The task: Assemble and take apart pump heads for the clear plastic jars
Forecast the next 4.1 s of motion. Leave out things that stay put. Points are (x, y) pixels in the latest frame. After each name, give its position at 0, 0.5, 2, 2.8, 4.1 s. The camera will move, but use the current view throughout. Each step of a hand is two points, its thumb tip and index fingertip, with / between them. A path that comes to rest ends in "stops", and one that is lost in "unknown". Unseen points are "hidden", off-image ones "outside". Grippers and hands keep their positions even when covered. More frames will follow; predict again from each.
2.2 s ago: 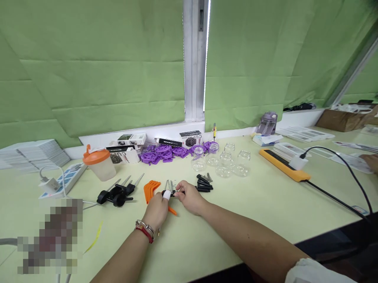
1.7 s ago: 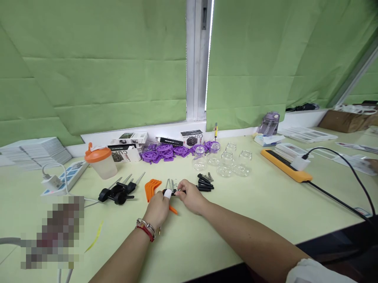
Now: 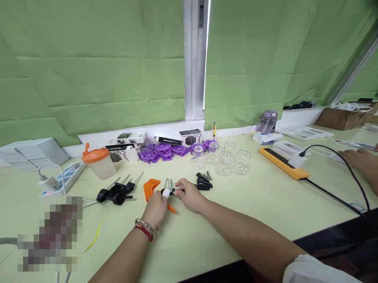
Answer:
black plastic spout tube: hidden hidden hidden (183, 188) (200, 192)
small brass tube fitting: hidden hidden hidden (153, 233) (157, 240)
right hand: (175, 193)/(175, 188) (175, 193)/(175, 189) (175, 193)/(177, 189) (182, 189)/(184, 189) (205, 194)/(205, 195)

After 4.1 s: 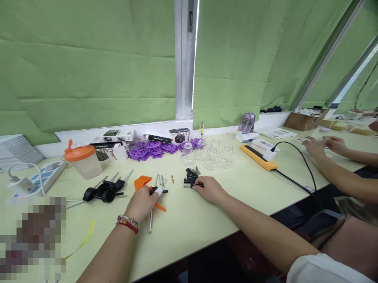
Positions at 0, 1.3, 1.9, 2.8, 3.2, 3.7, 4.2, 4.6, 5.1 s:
right hand: (194, 187)/(195, 188) (178, 183)/(179, 184) (188, 167)/(187, 165) (191, 165)/(190, 163) (191, 165)/(190, 163) (201, 167)/(200, 165) (187, 183)/(187, 170) (184, 183)/(184, 170) (186, 186)/(185, 169)

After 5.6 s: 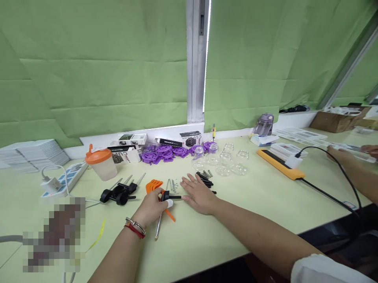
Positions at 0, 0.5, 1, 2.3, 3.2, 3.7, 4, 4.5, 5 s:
black pump head with metal tube: (166, 196) (172, 190) (177, 185) (177, 201) (180, 229) stops
orange pump lever: (169, 215) (174, 208) (174, 200) (169, 218) (161, 243) stops
small brass tube fitting: (156, 239) (162, 232) hidden hidden hidden hidden hidden hidden hidden
left hand: (173, 200)/(169, 197) (176, 200)/(174, 190) (173, 191)/(173, 195) (173, 211)/(177, 208) (167, 238)/(184, 235) (166, 236)/(181, 234) stops
right hand: (182, 197)/(179, 183) (177, 192)/(178, 196) (181, 182)/(183, 191) (180, 204)/(174, 196) (169, 186)/(169, 189) (171, 191)/(170, 192) (172, 192)/(171, 194) stops

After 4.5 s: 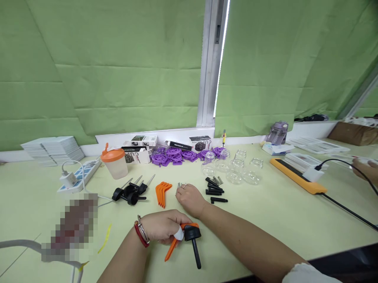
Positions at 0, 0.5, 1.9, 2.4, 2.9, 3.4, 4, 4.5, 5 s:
black pump head with metal tube: (192, 233) (192, 233) (184, 197) (203, 171) (205, 169) (204, 170) (173, 202) (170, 203) (167, 202)
orange pump lever: (172, 246) (172, 247) (177, 215) (165, 189) (160, 192) (164, 195) hidden hidden hidden
small brass tube fitting: hidden hidden hidden (178, 183) (183, 183) (182, 182) (199, 186) (196, 191) (193, 190)
left hand: (180, 241)/(191, 240) (181, 241)/(191, 241) (184, 205)/(185, 197) (165, 188)/(166, 179) (162, 180)/(158, 176) (172, 178)/(167, 179) (182, 202)/(182, 196) (176, 204)/(179, 198) (173, 202)/(176, 196)
right hand: (180, 196)/(179, 198) (180, 197)/(179, 199) (190, 177)/(184, 188) (208, 177)/(206, 173) (211, 175)/(209, 172) (210, 175)/(208, 172) (200, 178)/(199, 190) (194, 187)/(199, 193) (192, 185)/(193, 192)

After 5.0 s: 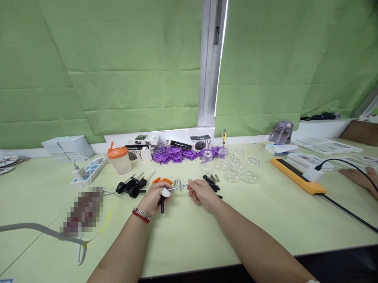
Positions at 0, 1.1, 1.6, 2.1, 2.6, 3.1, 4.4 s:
black pump head with metal tube: (162, 195) (160, 192) (161, 193) (170, 192) (165, 190) stops
left hand: (168, 195)/(172, 191) (166, 187)/(164, 185) (169, 187)/(165, 187) (170, 179)/(173, 189) (174, 184)/(172, 187) (171, 181)/(171, 184) (173, 182)/(173, 187)
right hand: (187, 181)/(188, 188) (197, 192)/(193, 193) (195, 181)/(192, 182) (193, 186)/(194, 192) (197, 180)/(193, 180) (192, 188)/(191, 190) (192, 184)/(193, 183)

